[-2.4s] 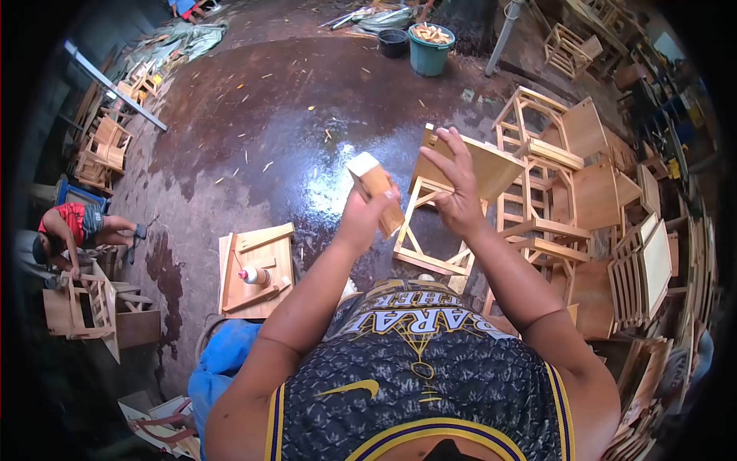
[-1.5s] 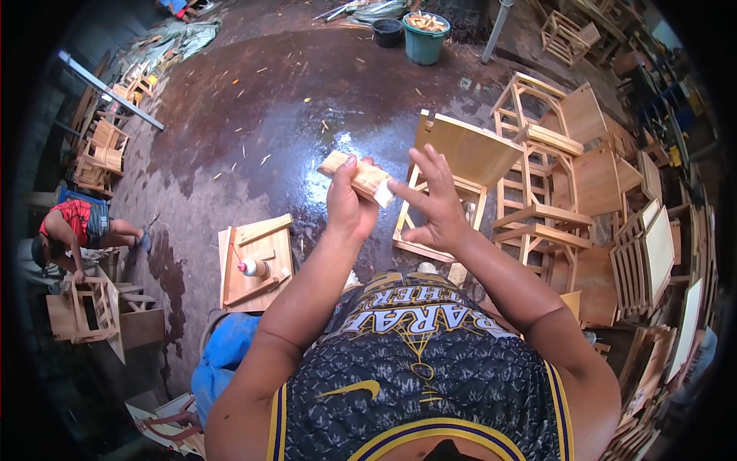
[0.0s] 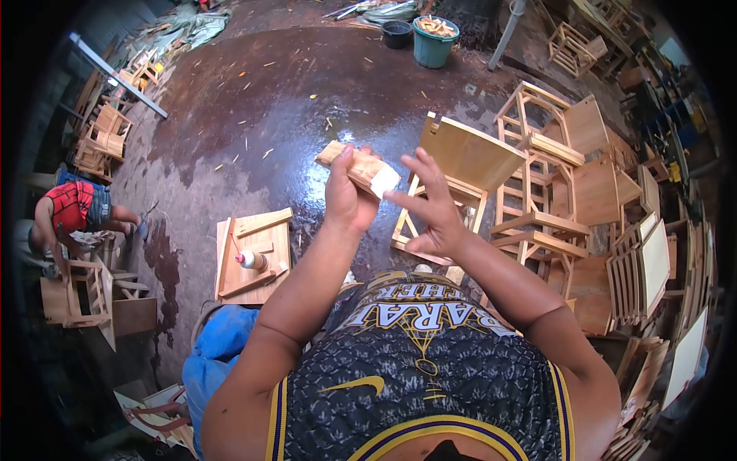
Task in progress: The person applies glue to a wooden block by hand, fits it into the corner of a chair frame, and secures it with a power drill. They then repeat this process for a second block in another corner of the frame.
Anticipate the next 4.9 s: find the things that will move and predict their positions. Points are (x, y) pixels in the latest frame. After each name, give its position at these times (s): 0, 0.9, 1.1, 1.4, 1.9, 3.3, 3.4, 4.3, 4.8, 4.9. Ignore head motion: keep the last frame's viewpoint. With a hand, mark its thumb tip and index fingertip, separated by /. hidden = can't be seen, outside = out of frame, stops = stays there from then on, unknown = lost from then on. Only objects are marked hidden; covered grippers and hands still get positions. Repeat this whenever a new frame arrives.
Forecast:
wooden corner block with angled ends: (359, 168) (358, 168) (362, 167) (358, 162) (359, 161) (361, 168) (361, 169) (358, 160) (371, 164) (380, 167)
left hand: (347, 149)/(357, 150) (352, 151)/(356, 148) (355, 149)/(358, 146) (349, 145)/(354, 143) (348, 143)/(354, 142) (353, 151)/(357, 149) (350, 150)/(355, 149) (346, 141)/(354, 141) (395, 178)/(385, 157) (400, 184)/(393, 161)
right hand: (404, 254)/(390, 197) (406, 227)/(391, 174) (411, 214)/(401, 161) (410, 220)/(399, 172) (402, 234)/(388, 183) (410, 219)/(394, 167) unknown

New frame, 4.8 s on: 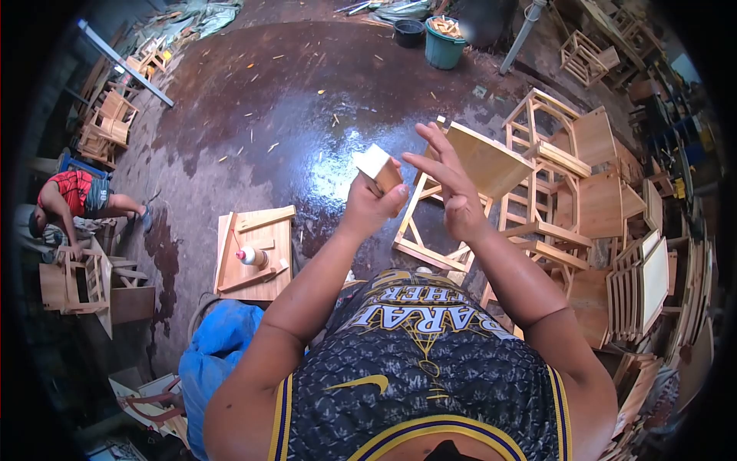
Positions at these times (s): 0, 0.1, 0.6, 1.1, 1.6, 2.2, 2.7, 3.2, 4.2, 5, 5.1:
wooden corner block with angled ends: (380, 174) (389, 177) (393, 191) (396, 193) (402, 192) (400, 184) (396, 175) (389, 173) (411, 197) (425, 199) (424, 197)
left hand: (404, 190)/(395, 167) (408, 196)/(403, 172) (410, 209)/(405, 180) (407, 212)/(402, 186) (414, 213)/(410, 188) (410, 206)/(406, 173) (410, 198)/(406, 170) (407, 196)/(403, 172) (421, 191)/(420, 179) (429, 197)/(430, 194) (430, 197)/(428, 196)
right hand: (460, 204)/(409, 156) (460, 195)/(403, 156) (415, 231)/(388, 173) (419, 246)/(400, 169) (416, 254)/(402, 180) (419, 231)/(409, 166) (424, 246)/(405, 182) (418, 234)/(403, 174) (456, 213)/(455, 199) (439, 208)/(451, 205) (450, 214)/(465, 213)

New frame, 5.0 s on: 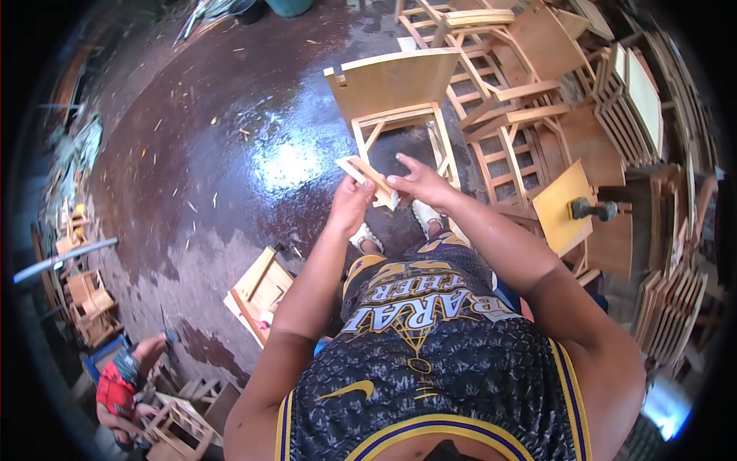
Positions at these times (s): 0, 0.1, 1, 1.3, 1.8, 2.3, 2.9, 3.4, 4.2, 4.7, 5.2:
wooden corner block with angled ends: (368, 182) (366, 175) (427, 130) stops
left hand: (371, 180)/(370, 171) (372, 173)/(370, 170) (429, 131)/(426, 134) (427, 125)/(421, 127) (430, 124)/(424, 125) (430, 124)/(425, 126) (422, 119)/(422, 124) (417, 116)/(416, 121) stops
right hand: (389, 182)/(400, 161) (405, 174)/(419, 155) (454, 143)/(463, 143) (450, 144)/(458, 143) (448, 144)/(459, 143) (439, 132)/(452, 133) stops

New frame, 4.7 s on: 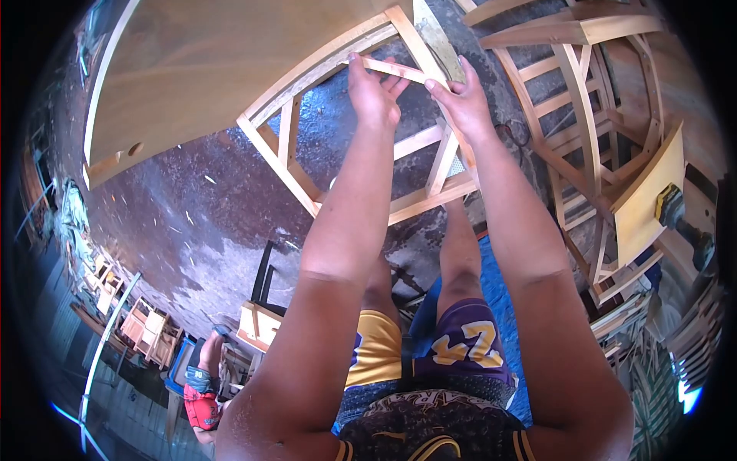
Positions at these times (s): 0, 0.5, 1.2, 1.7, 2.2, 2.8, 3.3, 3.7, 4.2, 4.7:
wooden corner block with angled ends: (389, 69) (393, 64) (407, 63) (406, 67) (393, 88) stops
red cordless drill: hidden hidden hidden hidden hidden (407, 459) (407, 459) outside outside (400, 312)
left hand: (351, 57)/(369, 57) (352, 53)/(366, 53) (384, 49)/(371, 51) (384, 56)/(386, 61) (388, 73)/(390, 75) (332, 225)/(342, 215) (341, 320)/(346, 304) (268, 329)/(270, 294) (257, 202)/(269, 163) (380, 80)/(428, 41)
right hand: (427, 84)/(462, 63) (431, 76)/(461, 60) (423, 83)/(461, 58) (459, 114)/(494, 104) (387, 270)/(393, 266) (404, 429)/(419, 421) (404, 460)/(397, 451) outside outside (379, 304)/(394, 304)

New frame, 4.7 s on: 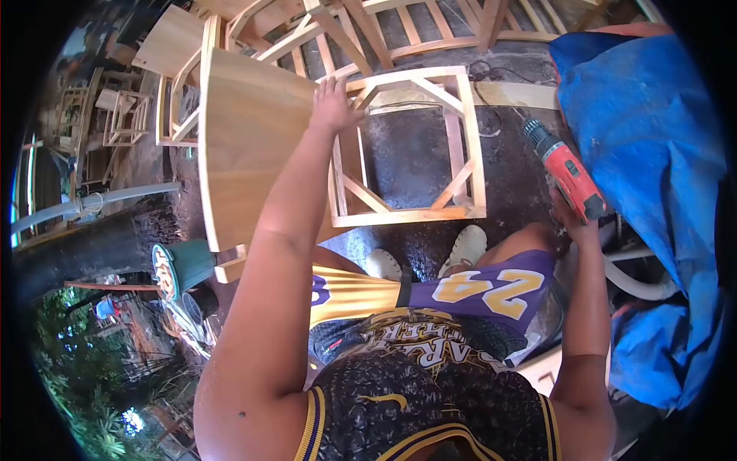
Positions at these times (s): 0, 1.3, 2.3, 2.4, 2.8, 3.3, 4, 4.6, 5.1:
red cordless drill: (567, 173) (412, 154) (405, 140) stops
left hand: (360, 114)/(341, 78) (359, 108)/(356, 74) (363, 110)/(368, 86) (362, 110)/(367, 86) (362, 110)/(367, 86) (360, 107)/(354, 72) (362, 109)/(355, 76) stops
right hand: (554, 196)/(559, 179) (403, 170)/(409, 157) (398, 156)/(404, 143) (397, 157)/(403, 143) (397, 155)/(404, 140) (396, 155)/(402, 143) (398, 154)/(402, 147) (398, 153)/(402, 138) (396, 156)/(402, 138)

